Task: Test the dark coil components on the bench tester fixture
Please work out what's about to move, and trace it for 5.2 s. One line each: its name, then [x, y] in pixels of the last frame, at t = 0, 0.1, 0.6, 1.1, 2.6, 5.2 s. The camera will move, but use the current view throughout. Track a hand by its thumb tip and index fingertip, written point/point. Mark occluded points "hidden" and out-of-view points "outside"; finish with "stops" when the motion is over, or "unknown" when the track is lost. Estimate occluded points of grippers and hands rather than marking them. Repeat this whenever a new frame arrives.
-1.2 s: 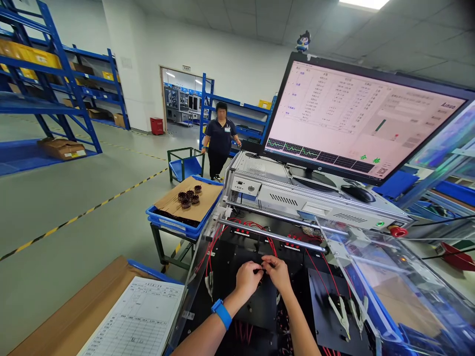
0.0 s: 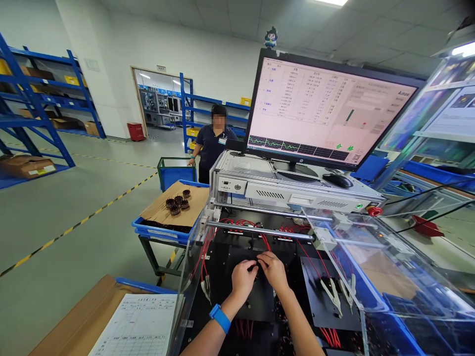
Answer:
left hand: [255, 266]/[259, 263] [255, 266]/[259, 263] [253, 285]/[244, 251] [253, 285]/[244, 251] [247, 283]/[253, 283] [255, 303]/[259, 296]
right hand: [262, 259]/[256, 257] [262, 259]/[256, 258] [253, 261]/[248, 266] [250, 265]/[248, 269] [277, 284]/[277, 271] unknown

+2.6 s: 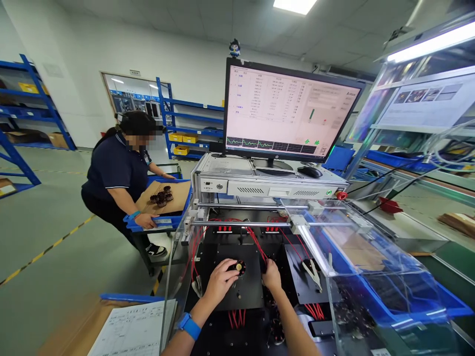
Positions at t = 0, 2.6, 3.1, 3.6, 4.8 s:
left hand: [236, 275]/[241, 274] [244, 292]/[247, 285] [246, 285]/[249, 290] [245, 286]/[249, 290] [205, 287]/[198, 275]

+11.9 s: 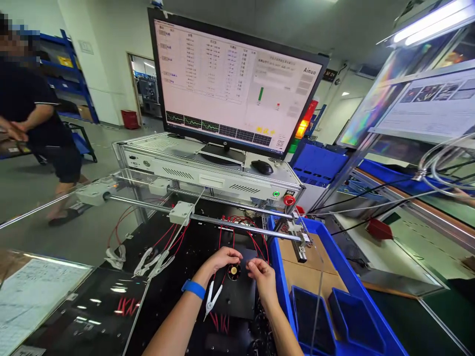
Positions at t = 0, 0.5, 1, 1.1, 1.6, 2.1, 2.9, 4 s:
left hand: [242, 262]/[243, 261] [242, 260]/[242, 261] [241, 260]/[242, 261] [242, 260]/[243, 261] [241, 276]/[242, 264] [239, 276]/[242, 260] [239, 276]/[242, 261] [237, 277]/[234, 246]
right hand: [249, 262]/[248, 264] [245, 251]/[245, 252] [243, 251]/[244, 252] [243, 251]/[243, 252] [240, 255]/[242, 260] [247, 258]/[246, 255] [245, 258]/[241, 257] [236, 262]/[238, 268]

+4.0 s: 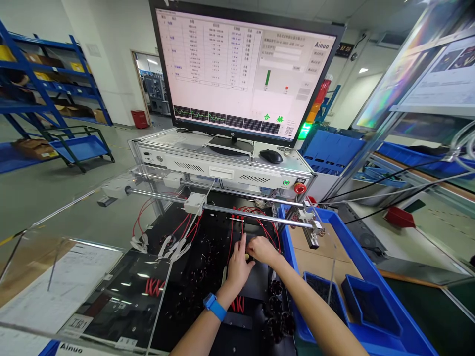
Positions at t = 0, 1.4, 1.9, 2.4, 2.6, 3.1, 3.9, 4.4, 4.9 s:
left hand: [250, 262]/[245, 234] [245, 253]/[245, 247] [235, 264]/[240, 259] [249, 269]/[244, 246] [249, 267]/[243, 245] [250, 268]/[250, 248] [250, 268]/[249, 246] [250, 270]/[240, 240] [250, 270]/[240, 241]
right hand: [248, 249]/[250, 254] [271, 250]/[278, 237] [268, 257]/[272, 246] [253, 252]/[249, 247] [246, 251]/[243, 253] [257, 249]/[254, 249] [255, 247]/[250, 246] [250, 249]/[242, 250] [248, 251]/[244, 254]

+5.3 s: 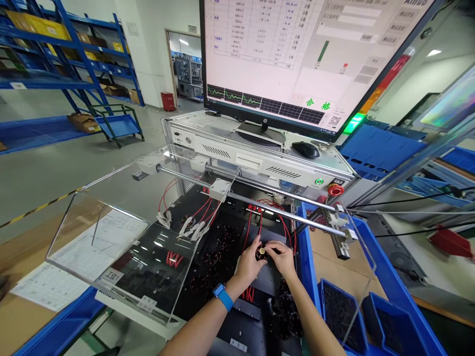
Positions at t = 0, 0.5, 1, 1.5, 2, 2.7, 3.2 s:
white test clip with red leads: hidden hidden hidden hidden [286, 263] [275, 250] [275, 249]
white test clip with red leads: hidden hidden hidden hidden [290, 269] [283, 263] [287, 259]
left hand: [264, 262]/[260, 235] [257, 246]/[261, 240] [264, 263]/[271, 259] [274, 271]/[277, 273] [268, 266]/[271, 267] stops
right hand: [266, 247]/[265, 248] [266, 246]/[267, 241] [290, 242]/[290, 236] [276, 254]/[285, 248] [285, 243]/[285, 250] [284, 240]/[286, 244] [287, 239]/[292, 243]

